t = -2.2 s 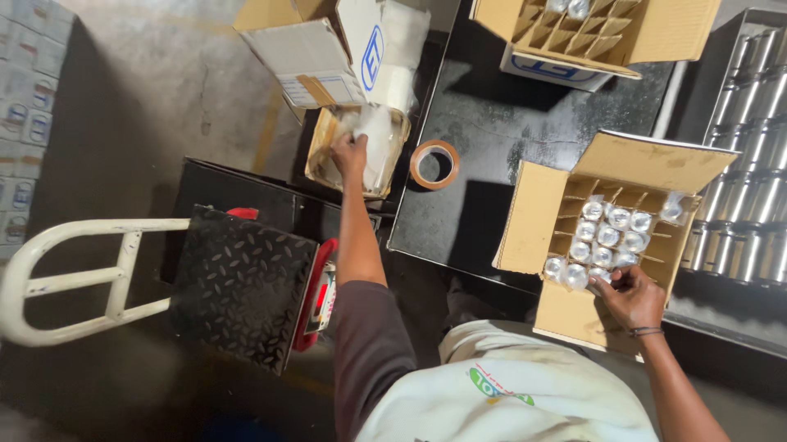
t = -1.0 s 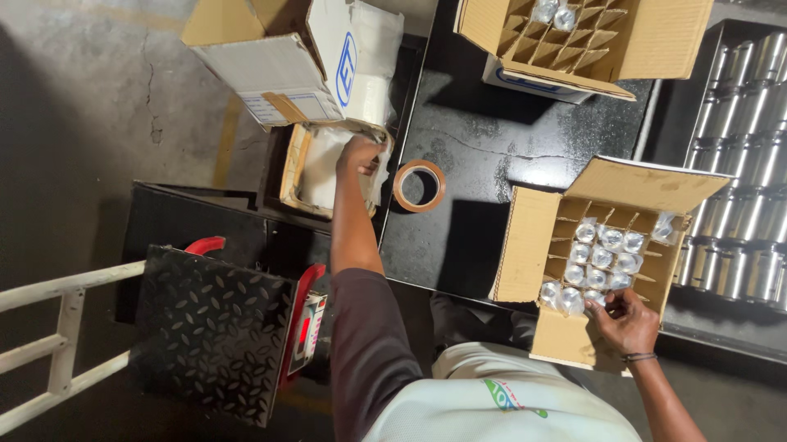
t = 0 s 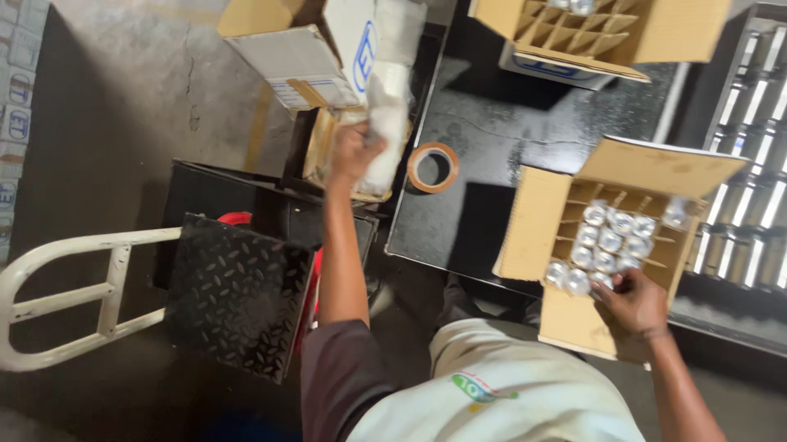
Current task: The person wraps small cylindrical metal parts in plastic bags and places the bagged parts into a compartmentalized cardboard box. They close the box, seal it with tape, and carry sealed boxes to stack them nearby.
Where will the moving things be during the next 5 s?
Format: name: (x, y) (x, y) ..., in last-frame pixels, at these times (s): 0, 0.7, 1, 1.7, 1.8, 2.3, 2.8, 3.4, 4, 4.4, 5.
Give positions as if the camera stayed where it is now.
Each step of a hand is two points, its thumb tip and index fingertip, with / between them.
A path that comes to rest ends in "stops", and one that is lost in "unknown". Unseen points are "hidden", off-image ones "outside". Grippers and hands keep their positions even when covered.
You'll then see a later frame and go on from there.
stack of clear plastic bags: (385, 133) (596, 260) (586, 262) (558, 291) (558, 291) (558, 273) (558, 276) (571, 279) (575, 281) (564, 278) (552, 253)
left hand: (394, 145)/(393, 129) (567, 283)/(559, 261) (556, 258)/(550, 246) (558, 277)/(551, 256) (556, 278)/(552, 257) (549, 276)/(547, 253) (552, 270)/(549, 241) (554, 275)/(549, 244) (552, 283)/(554, 240) (551, 279)/(555, 249) (546, 260)/(536, 234)
right hand: (596, 285)/(616, 288) (600, 281)/(604, 262) (601, 285)/(600, 261) (618, 229)/(621, 239) (619, 222)/(637, 236) (628, 218)/(648, 223) (638, 281)/(634, 257) (608, 272)/(634, 246) (605, 270)/(601, 245) (588, 253)/(590, 242) (575, 263)/(570, 237)

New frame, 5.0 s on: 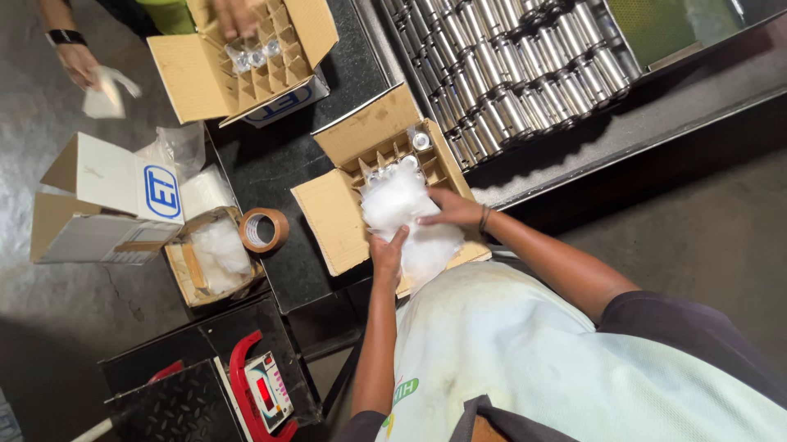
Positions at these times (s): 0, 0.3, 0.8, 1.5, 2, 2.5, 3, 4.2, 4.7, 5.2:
stack of clear plastic bags: (408, 219) (403, 222) (392, 215) (436, 233) (457, 246) (455, 243) (455, 244) (442, 248) (440, 264) (409, 210)
left hand: (409, 226)/(393, 212) (402, 224)/(386, 212) (387, 216)/(369, 206) (370, 262)/(386, 220) (418, 267)/(412, 232) (426, 258)/(405, 221) (433, 259)/(419, 237) (411, 254)/(400, 226) (410, 273)/(416, 260) (398, 213)/(402, 188)
right hand: (419, 215)/(410, 197) (409, 223)/(408, 197) (429, 231)/(416, 200) (461, 224)/(451, 209) (478, 225)/(445, 206) (462, 226)/(455, 204) (488, 218)/(447, 208) (481, 237)/(459, 229) (462, 261)/(447, 252) (436, 234)/(432, 228)

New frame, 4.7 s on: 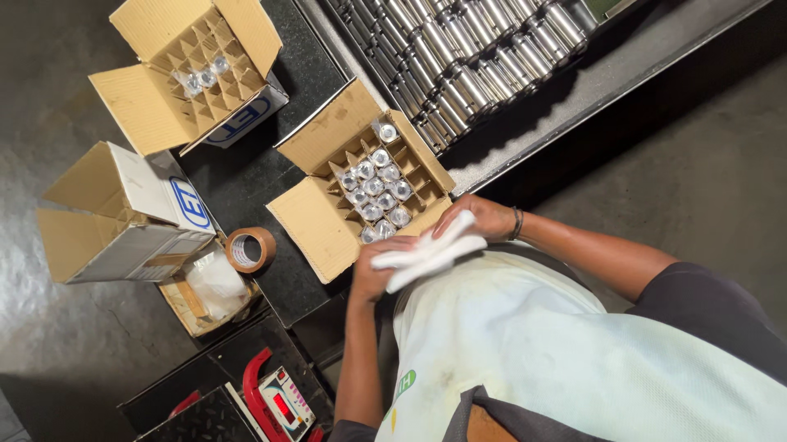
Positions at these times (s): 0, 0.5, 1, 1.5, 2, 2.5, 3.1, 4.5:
stack of clear plastic bags: (430, 252) (389, 205) (383, 220) (381, 221) (370, 229) (377, 225) (379, 220) (384, 217)
left hand: (403, 266)/(406, 252) (379, 209)/(379, 183) (371, 203)/(366, 188) (338, 211)/(322, 203) (327, 214)/(313, 206) (330, 211)/(319, 201) (334, 210)/(321, 200) (338, 203)/(329, 191)
right hand: (451, 246)/(435, 239) (420, 224)/(414, 219) (401, 227)/(401, 220) (404, 203)/(397, 201) (399, 222)/(389, 207) (396, 230)/(387, 210) (423, 193)/(407, 188) (409, 221)/(402, 214)

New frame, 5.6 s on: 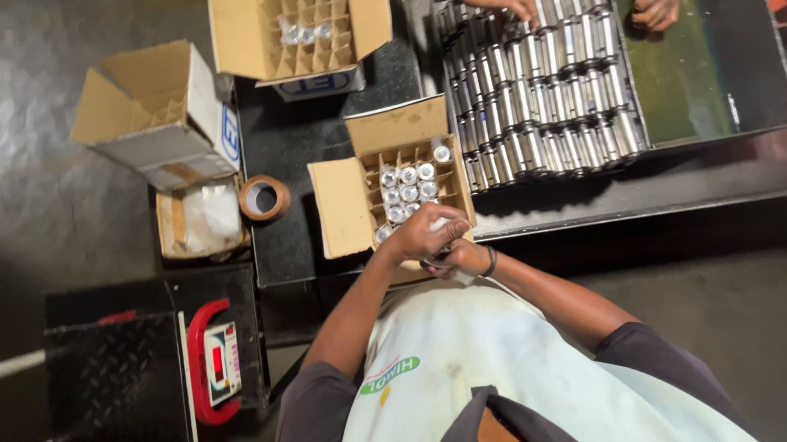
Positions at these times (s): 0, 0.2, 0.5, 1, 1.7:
stack of clear plastic bags: (445, 239) (430, 216) (424, 202) (406, 230) (392, 209)
single clear plastic bag: hidden hidden hidden (467, 194) (419, 212)
left hand: (465, 227)/(457, 235) (445, 190)/(449, 203) (432, 194)/(439, 184) (407, 205)/(413, 199) (409, 205)/(402, 202)
right hand: (434, 263)/(438, 265) (434, 240)/(433, 237) (428, 217)/(431, 221) (477, 179)/(476, 190) (509, 195)/(533, 172)

